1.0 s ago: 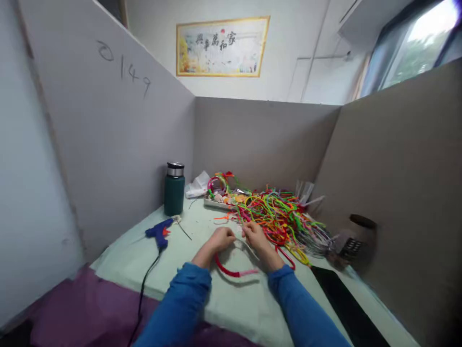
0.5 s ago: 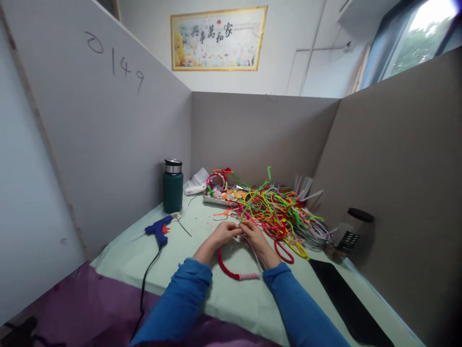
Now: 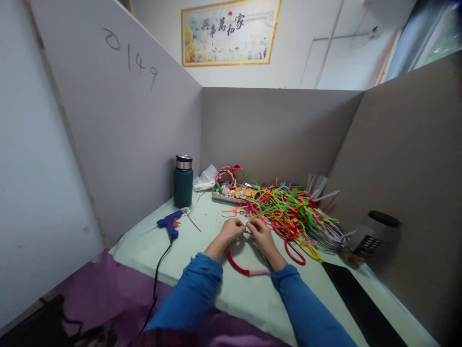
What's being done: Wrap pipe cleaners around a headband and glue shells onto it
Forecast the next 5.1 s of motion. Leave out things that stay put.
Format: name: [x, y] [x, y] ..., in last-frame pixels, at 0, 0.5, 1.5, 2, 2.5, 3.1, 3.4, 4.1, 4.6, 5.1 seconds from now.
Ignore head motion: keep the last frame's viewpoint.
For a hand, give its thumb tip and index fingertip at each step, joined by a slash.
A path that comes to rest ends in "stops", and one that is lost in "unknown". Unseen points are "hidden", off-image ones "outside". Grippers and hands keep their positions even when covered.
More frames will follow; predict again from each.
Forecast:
green pipe cleaner: [265, 208] [268, 213] [272, 221] [274, 221] [275, 226] [273, 221] [273, 222] [274, 217] [265, 214] [267, 215]
left hand: [243, 228]/[245, 231] [244, 227]/[244, 229] [246, 226]/[246, 228] [247, 226]/[247, 229] [242, 228]/[244, 229] [247, 229]/[247, 228] [246, 229]/[245, 231] [252, 233]/[250, 236] stops

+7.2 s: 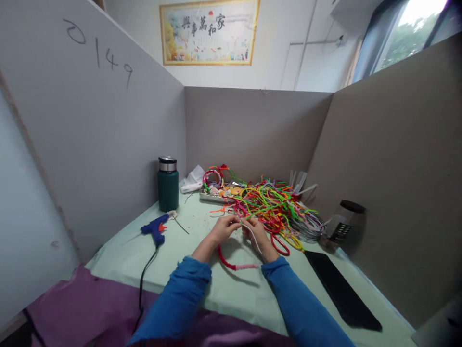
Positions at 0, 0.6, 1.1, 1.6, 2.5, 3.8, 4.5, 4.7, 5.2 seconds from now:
headband wrapped in red and pink: [222, 259] [224, 252] [230, 249] [229, 251] [226, 252] [218, 248] [221, 262] [223, 261] [227, 254]
green pipe cleaner: [253, 212] [258, 220] [264, 222] [260, 226] [265, 229] [270, 245] [241, 228] [242, 226] [250, 218]
left hand: [241, 225]/[239, 227] [238, 219]/[235, 222] [236, 219]/[237, 222] [232, 220]/[237, 219] [236, 220]/[239, 220] [237, 228]/[236, 232] [243, 231]/[240, 235] [241, 229]/[240, 231] [239, 220]/[239, 220]

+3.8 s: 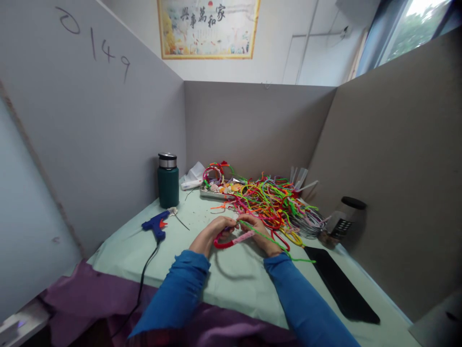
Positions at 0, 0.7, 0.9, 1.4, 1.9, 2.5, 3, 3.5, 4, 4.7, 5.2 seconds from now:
headband wrapped in red and pink: [219, 244] [222, 257] [223, 256] [228, 250] [227, 247] [226, 246] [223, 247] [218, 253] [215, 256] [217, 259] [217, 259]
green pipe cleaner: [271, 241] [242, 224] [242, 222] [251, 214] [257, 219] [261, 224] [265, 238] [267, 243] [267, 247] [262, 248] [245, 238]
left hand: [237, 224]/[236, 228] [244, 227]/[240, 231] [241, 225]/[241, 227] [239, 216]/[240, 216] [235, 216]/[239, 212] [234, 214]/[237, 214] [233, 218]/[234, 222] unknown

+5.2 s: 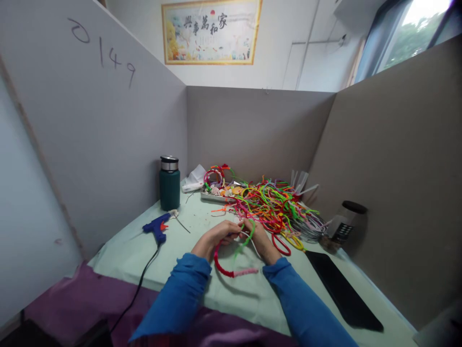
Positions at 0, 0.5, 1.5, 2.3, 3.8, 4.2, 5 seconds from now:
headband wrapped in red and pink: [217, 263] [224, 257] [226, 253] [217, 262] [227, 251] [224, 253] [216, 264]
green pipe cleaner: [245, 242] [241, 225] [252, 225] [260, 249] [254, 221] [254, 223] [257, 251]
left hand: [243, 231]/[241, 237] [237, 220]/[237, 223] [237, 219]/[238, 224] [241, 229]/[240, 236] [238, 221]/[240, 217] [239, 217]/[237, 226] [242, 231]/[240, 237]

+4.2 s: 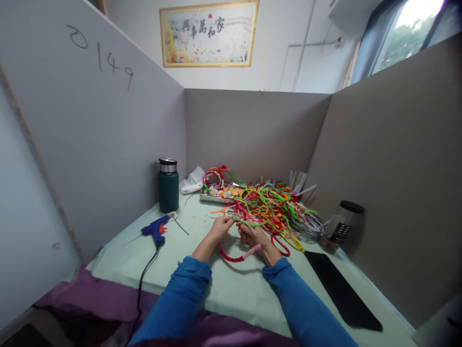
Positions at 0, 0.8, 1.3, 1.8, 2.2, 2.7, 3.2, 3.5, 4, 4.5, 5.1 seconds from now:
headband wrapped in red and pink: [224, 254] [216, 266] [223, 262] [226, 252] [226, 254] [220, 259] [219, 264] [222, 260] [225, 251] [224, 253] [217, 266]
green pipe cleaner: [253, 225] [256, 252] [241, 227] [246, 225] [247, 223] [253, 241] [251, 238] [241, 226] [252, 226] [232, 214] [245, 217]
left hand: [238, 219]/[236, 227] [242, 233]/[240, 238] [243, 231]/[241, 225] [236, 218]/[237, 218] [239, 221]/[241, 218] [239, 219]/[236, 229] [242, 227]/[239, 235] [240, 224]/[240, 225] [234, 219]/[236, 217] [235, 219]/[233, 228] [242, 232]/[239, 238]

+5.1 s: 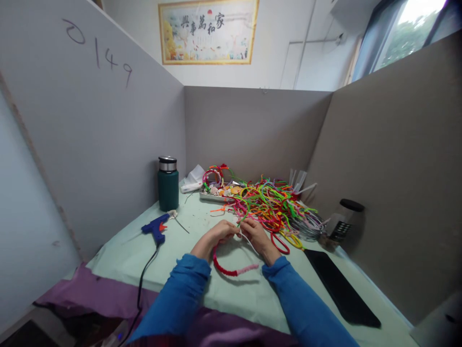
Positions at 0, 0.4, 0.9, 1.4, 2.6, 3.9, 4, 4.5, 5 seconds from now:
headband wrapped in red and pink: [217, 264] [223, 257] [225, 252] [226, 251] [218, 262] [226, 252] [226, 253] [222, 252] [217, 257]
green pipe cleaner: [245, 215] [250, 219] [245, 223] [241, 221] [242, 218] [252, 223] [251, 223] [252, 224] [247, 234]
left hand: [242, 230]/[239, 236] [240, 219]/[234, 228] [237, 219]/[231, 221] [237, 223]/[240, 222] [239, 228]/[239, 235] [236, 220]/[237, 220] [237, 221]/[237, 221] [241, 220]/[239, 223] [242, 227]/[239, 234]

